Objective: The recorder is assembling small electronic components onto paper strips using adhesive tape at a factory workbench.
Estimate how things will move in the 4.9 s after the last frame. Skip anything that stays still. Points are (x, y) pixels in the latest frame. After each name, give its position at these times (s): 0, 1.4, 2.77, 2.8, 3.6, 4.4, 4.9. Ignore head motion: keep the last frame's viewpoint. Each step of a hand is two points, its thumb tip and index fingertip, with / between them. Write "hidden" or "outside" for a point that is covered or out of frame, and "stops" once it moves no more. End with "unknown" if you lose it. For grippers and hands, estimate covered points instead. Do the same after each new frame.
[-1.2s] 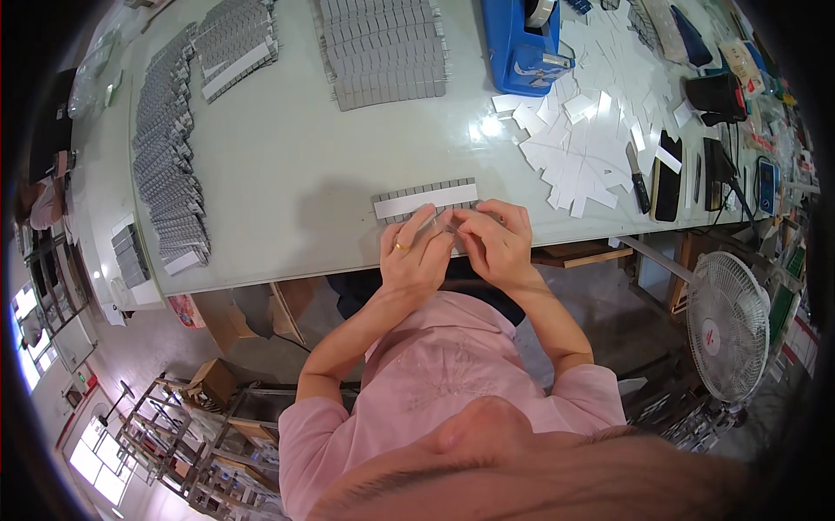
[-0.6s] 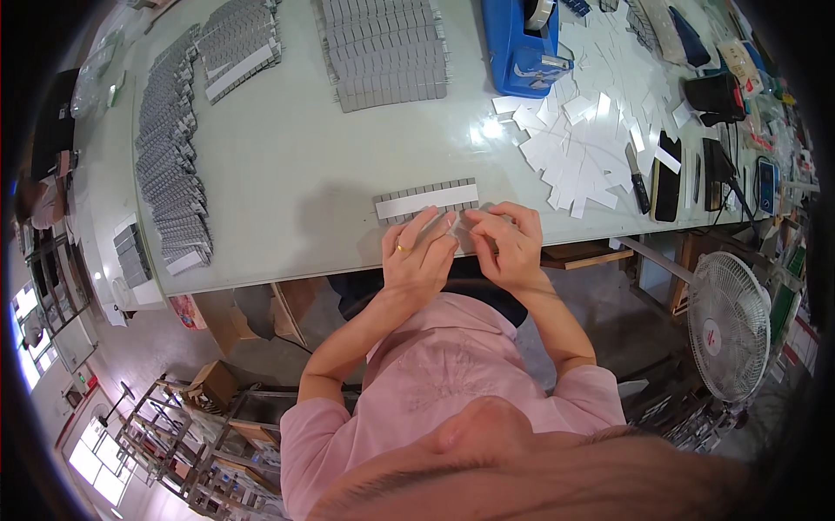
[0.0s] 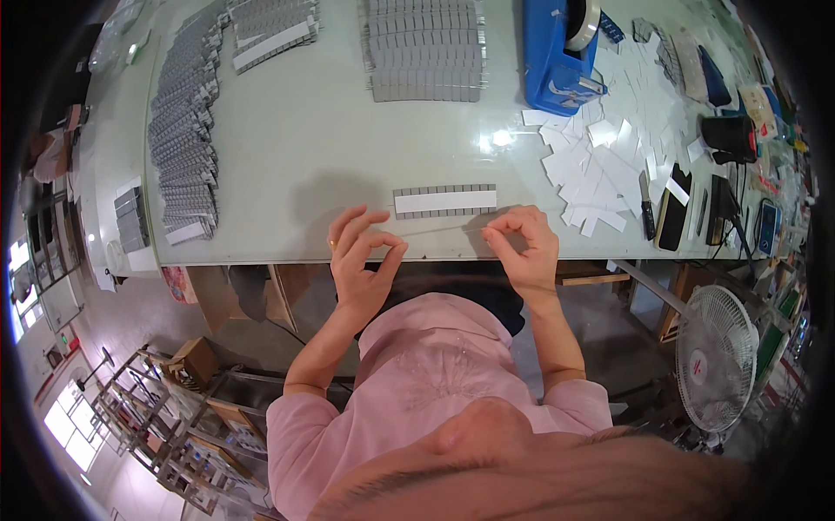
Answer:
gray component strip with white paper: (445, 201) (445, 201) (445, 201) (445, 202) (445, 201) (285, 70) (266, 51)
piece of clear adhesive tape: (444, 231) (442, 220) (446, 201) (446, 202) hidden hidden hidden
left hand: (400, 244)/(394, 244) (434, 240)/(429, 244) (400, 213)/(379, 204) (399, 213)/(378, 203) (398, 215)/(378, 190) (266, 92)/(270, 72) (294, 115)/(290, 80)
right hand: (486, 232)/(493, 228) (449, 236)/(455, 235) (491, 207)/(507, 203) (493, 207)/(509, 202) (506, 240)/(511, 211) (510, 212)/(512, 183) (491, 200)/(493, 169)

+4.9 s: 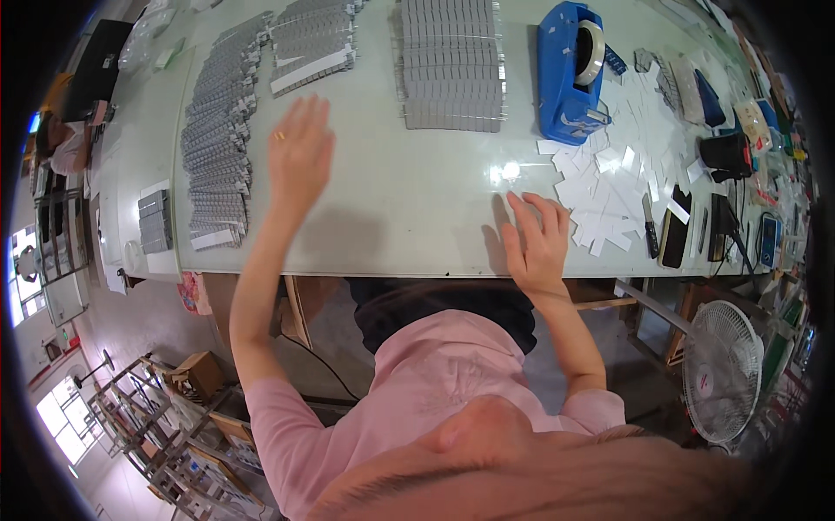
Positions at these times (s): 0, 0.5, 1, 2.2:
plain gray component strip: (453, 122) (453, 122) (456, 122) (505, 208)
left hand: (333, 134)/(332, 100) (422, 240)/(418, 196) (421, 240)/(419, 196) (458, 239)/(458, 194)
right hand: (511, 223)/(515, 195) (509, 137)/(508, 127) (512, 125)/(512, 122) (559, 233)/(559, 228)

